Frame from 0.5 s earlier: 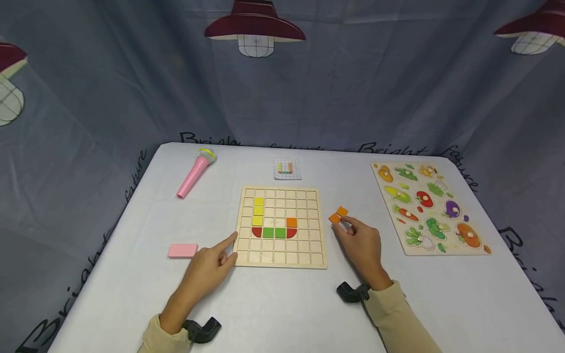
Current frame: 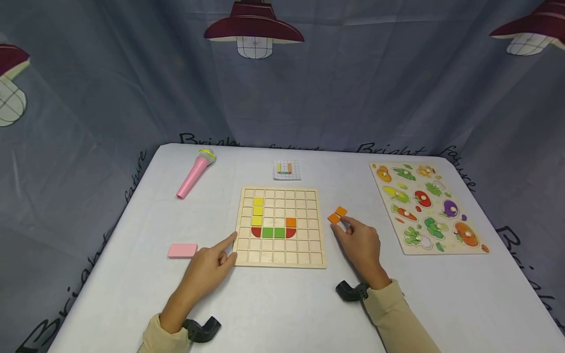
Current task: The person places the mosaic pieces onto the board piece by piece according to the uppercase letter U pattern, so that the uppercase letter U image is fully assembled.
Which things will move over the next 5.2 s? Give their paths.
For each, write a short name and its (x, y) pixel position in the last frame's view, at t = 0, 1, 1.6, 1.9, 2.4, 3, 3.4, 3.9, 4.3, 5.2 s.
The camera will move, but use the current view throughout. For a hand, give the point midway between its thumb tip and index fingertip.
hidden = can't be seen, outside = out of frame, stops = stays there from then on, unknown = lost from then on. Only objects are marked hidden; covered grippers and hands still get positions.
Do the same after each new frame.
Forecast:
orange square mosaic tile: (334, 218) (334, 218) (329, 215) (316, 216) (309, 215) (296, 211) (291, 210) stops
right hand: (343, 223) (344, 222) (339, 219) (327, 220) (318, 218) (305, 213) (300, 212) (299, 213) (299, 211) (328, 212)

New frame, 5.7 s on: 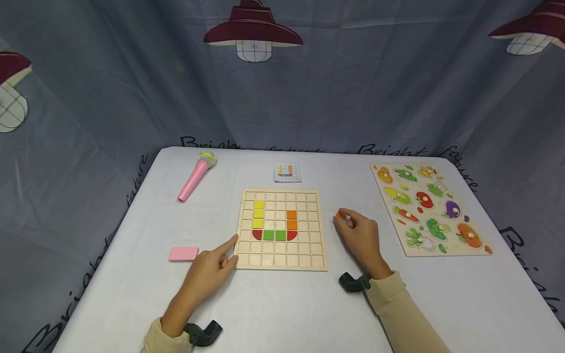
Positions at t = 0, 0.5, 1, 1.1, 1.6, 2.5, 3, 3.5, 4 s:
orange square mosaic tile: hidden (341, 213) (341, 214) (341, 214) (341, 214) (325, 208) (306, 205) (294, 204) (290, 204)
right hand: (343, 215) (352, 216) (352, 216) (352, 217) (351, 217) (334, 212) (314, 207) (302, 204) (299, 205)

